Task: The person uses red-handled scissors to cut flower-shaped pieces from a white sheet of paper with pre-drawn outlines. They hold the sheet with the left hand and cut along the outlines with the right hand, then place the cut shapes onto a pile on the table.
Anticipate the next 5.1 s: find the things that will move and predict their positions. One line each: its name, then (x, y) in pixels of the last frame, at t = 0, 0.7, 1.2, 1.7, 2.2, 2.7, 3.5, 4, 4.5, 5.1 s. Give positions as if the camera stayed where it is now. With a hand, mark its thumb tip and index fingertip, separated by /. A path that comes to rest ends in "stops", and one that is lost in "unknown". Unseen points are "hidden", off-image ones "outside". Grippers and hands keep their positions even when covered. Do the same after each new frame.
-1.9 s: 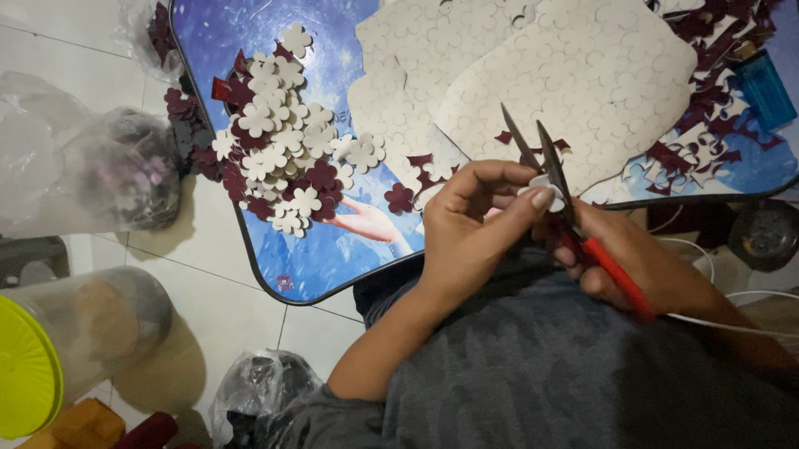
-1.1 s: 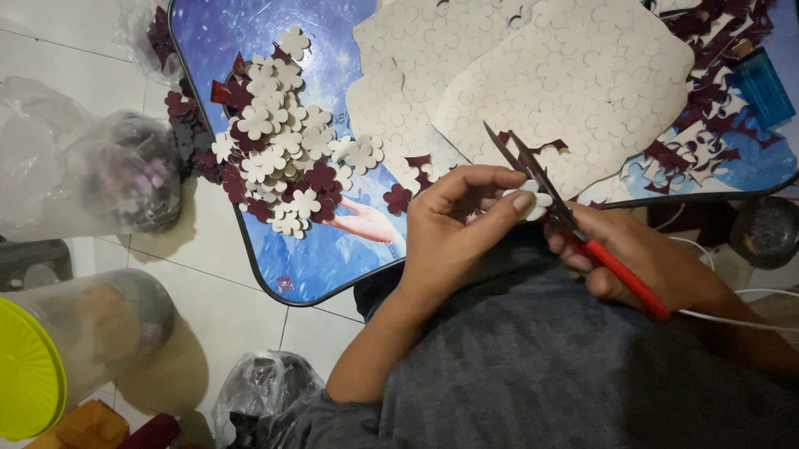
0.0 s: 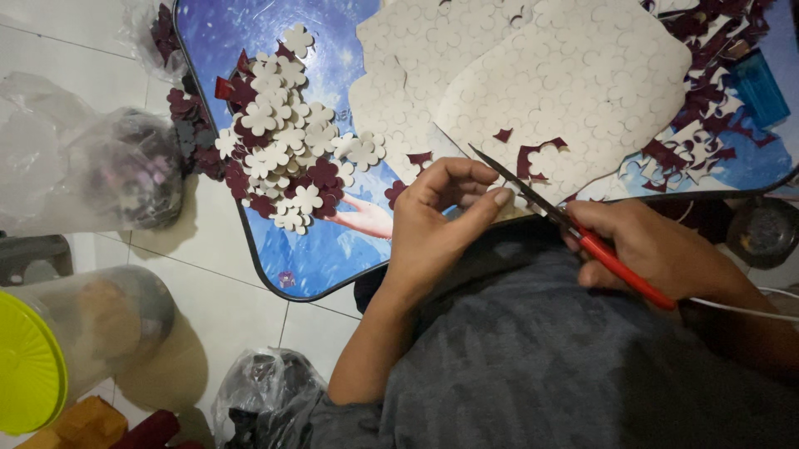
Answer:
red-handled scissors: (559, 220) (598, 163) (585, 189) (572, 212) (570, 212) (574, 216) (593, 162) (601, 128) stops
small white and maroon flower cutout: (511, 197) (487, 150) (501, 157) (515, 178) (516, 181) (514, 185) (483, 129) (472, 127) (430, 112) (377, 93)
left hand: (502, 195)/(491, 177) (450, 150)/(461, 122) (490, 158)/(493, 135) (517, 179)/(477, 121) (518, 183)/(481, 126) (517, 185)/(479, 122) (424, 137)/(447, 99) (457, 142)/(433, 100) (404, 144)/(362, 109) (444, 156)/(428, 143)
right hand: (570, 290)/(571, 250) (644, 174)/(591, 222) (618, 224)/(563, 225) (585, 271)/(557, 229) (583, 269)/(565, 239) (599, 270)/(564, 240) (611, 176)/(578, 208) (647, 131)/(588, 189) (646, 133)/(588, 190) (635, 133)/(585, 189)

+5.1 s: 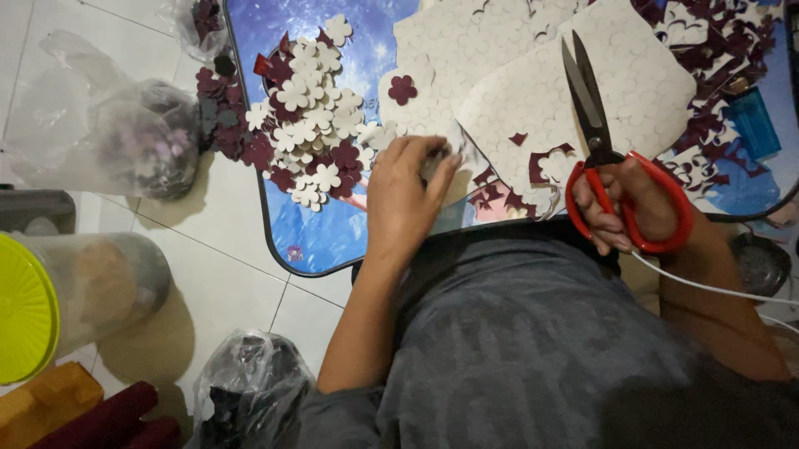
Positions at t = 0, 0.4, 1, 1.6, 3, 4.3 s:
red-handled scissors: (602, 152) (597, 156) (595, 187) (581, 200) (582, 190) (548, 223)
large white sheet with flower outlines: (574, 97) (592, 91) (492, 86) (466, 72) (467, 99) (447, 101)
left hand: (457, 157)/(443, 144) (511, 124)/(486, 105) (449, 100)/(368, 35) (442, 125)/(415, 73) (435, 165)/(427, 115) (414, 190)/(369, 132)
right hand: (637, 158)/(585, 208) (629, 160)/(579, 211) (627, 219)/(571, 227) (601, 227)/(561, 230) (610, 199)/(552, 227) (567, 250)/(519, 237)

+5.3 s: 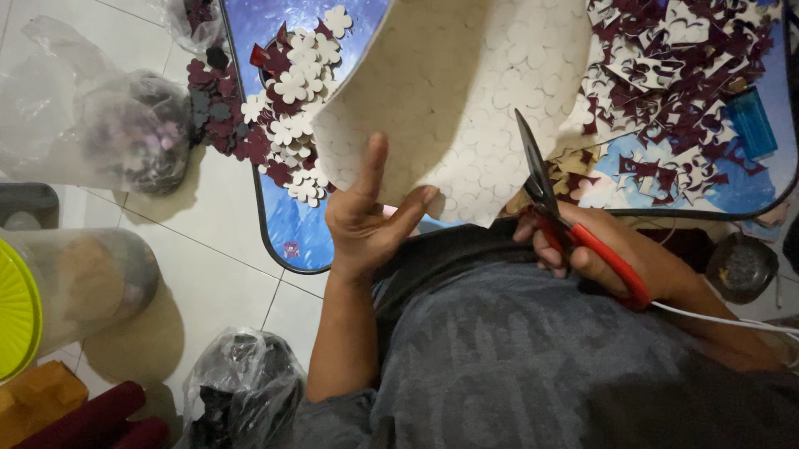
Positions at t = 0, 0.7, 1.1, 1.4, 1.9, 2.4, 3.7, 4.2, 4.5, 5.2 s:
red-handled scissors: (556, 222) (558, 222) (558, 220) (554, 223) (559, 225) (564, 227) (565, 247) (564, 248) (565, 241) (551, 220)
large white sheet with flower outlines: (462, 100) (464, 102) (458, 102) (456, 98) (476, 105) (478, 109) (496, 125) (499, 127) (441, 129) (446, 116)
left hand: (428, 194)/(377, 131) (434, 195)/(385, 138) (428, 195)/(379, 139) (422, 192)/(360, 126) (432, 202)/(380, 137) (437, 205)/(389, 136) (425, 207)/(411, 120) (428, 210)/(419, 125) (428, 203)/(404, 109) (458, 201)/(393, 133)
right hand: (577, 251)/(524, 238) (584, 257)/(535, 246) (578, 261)/(550, 254) (576, 267)/(552, 259) (597, 264)/(531, 246) (609, 265)/(535, 249) (590, 299)/(585, 273) (583, 303)/(603, 272) (580, 287)/(591, 268) (578, 264)/(520, 256)

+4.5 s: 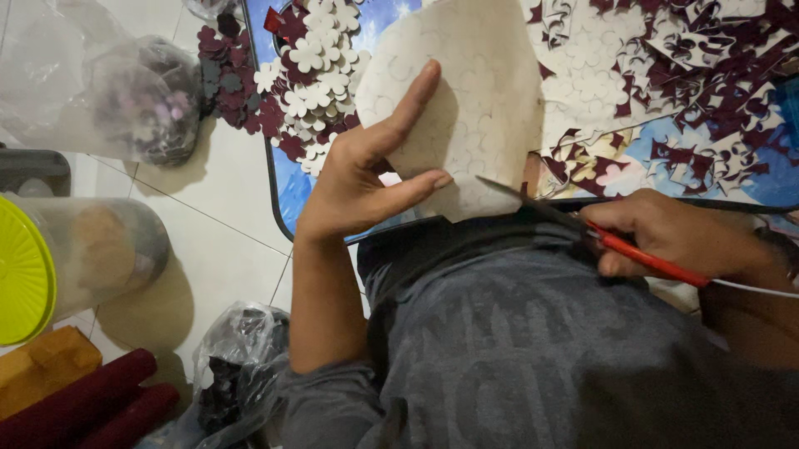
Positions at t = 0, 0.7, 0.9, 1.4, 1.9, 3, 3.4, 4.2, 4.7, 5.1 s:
red-handled scissors: (582, 229) (572, 207) (574, 216) (569, 212) (568, 211) (560, 217) (560, 218) (554, 204) (555, 205) (555, 212)
large white sheet with flower outlines: (462, 106) (467, 93) (469, 90) (476, 92) (471, 91) (451, 128) (466, 123) (473, 113) (483, 114) (495, 121)
left hand: (444, 184)/(424, 82) (474, 184)/(411, 109) (473, 185)/(404, 115) (475, 187)/(410, 121) (473, 188)/(408, 111) (450, 187)/(421, 100) (469, 180)/(432, 106) (495, 193)/(444, 138) (494, 195)/(443, 123) (481, 204)/(447, 120)
right hand: (595, 277)/(607, 258) (599, 253)/(535, 243) (599, 263)/(537, 247) (598, 264)/(543, 247) (597, 262)/(556, 252) (563, 269)/(583, 251) (585, 261)/(553, 247) (570, 253)/(531, 243) (572, 252)/(541, 247) (570, 253)/(546, 244)

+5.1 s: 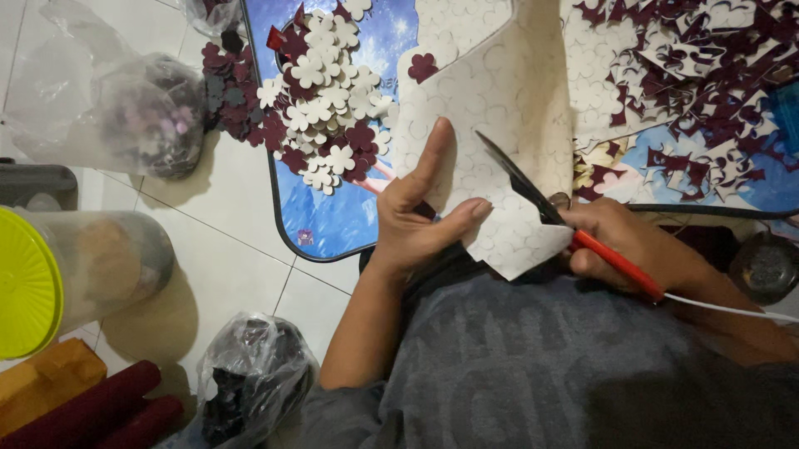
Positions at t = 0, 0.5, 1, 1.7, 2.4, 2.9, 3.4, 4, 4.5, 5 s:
red-handled scissors: (556, 220) (557, 221) (552, 211) (555, 207) (551, 214) (546, 212) (549, 201) (538, 196) (486, 195) (584, 178)
large white sheet with flower outlines: (493, 131) (490, 137) (508, 150) (517, 146) (519, 146) (528, 144) (556, 133) (548, 131) (524, 101) (524, 101)
white strip with flower outlines: hidden hidden hidden hidden hidden hidden hidden (502, 210) (428, 197) (455, 168)
left hand: (482, 213)/(446, 130) (470, 204)/(441, 126) (496, 200)/(457, 126) (507, 196)/(458, 133) (494, 202)/(450, 124) (485, 184)/(454, 132) (510, 193)/(476, 133) (496, 188)/(463, 135) (398, 173)/(352, 136) (422, 176)/(340, 116)
right hand: (571, 260)/(547, 252) (557, 262)/(569, 255) (571, 255)/(553, 246) (570, 252)/(540, 250) (561, 251)/(546, 248) (564, 251)/(537, 243) (561, 245)/(540, 239) (546, 231)/(527, 229) (481, 234)/(506, 232) (551, 223)/(558, 213)

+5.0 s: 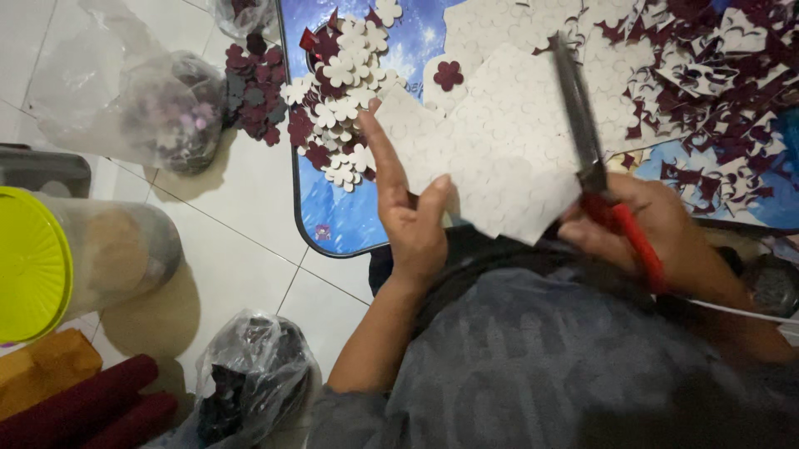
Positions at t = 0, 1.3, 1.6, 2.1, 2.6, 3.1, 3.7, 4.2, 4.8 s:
red-handled scissors: (595, 190) (697, 133) (763, 129) (711, 129) (628, 208) (594, 211) (598, 210) (612, 212) (608, 206)
white strip with flower outlines: (472, 172) (527, 136) (561, 135) (530, 153) (473, 74) (513, 114) (515, 135) (534, 142) (516, 146)
left hand: (439, 179)/(365, 116) (517, 150)/(396, 103) (500, 151)/(406, 76) (513, 183)/(471, 109) (492, 100)/(481, 72) (544, 143)/(532, 105) (550, 151)/(557, 149) (578, 163)/(581, 166) (569, 163)/(559, 125)
right hand: (561, 233)/(568, 223) (589, 190)/(631, 160) (657, 159)/(686, 144) (621, 156)/(651, 138) (654, 250)/(594, 176) (599, 259)/(554, 205) (611, 254)/(564, 234) (641, 249)/(568, 216) (619, 257)/(590, 244)

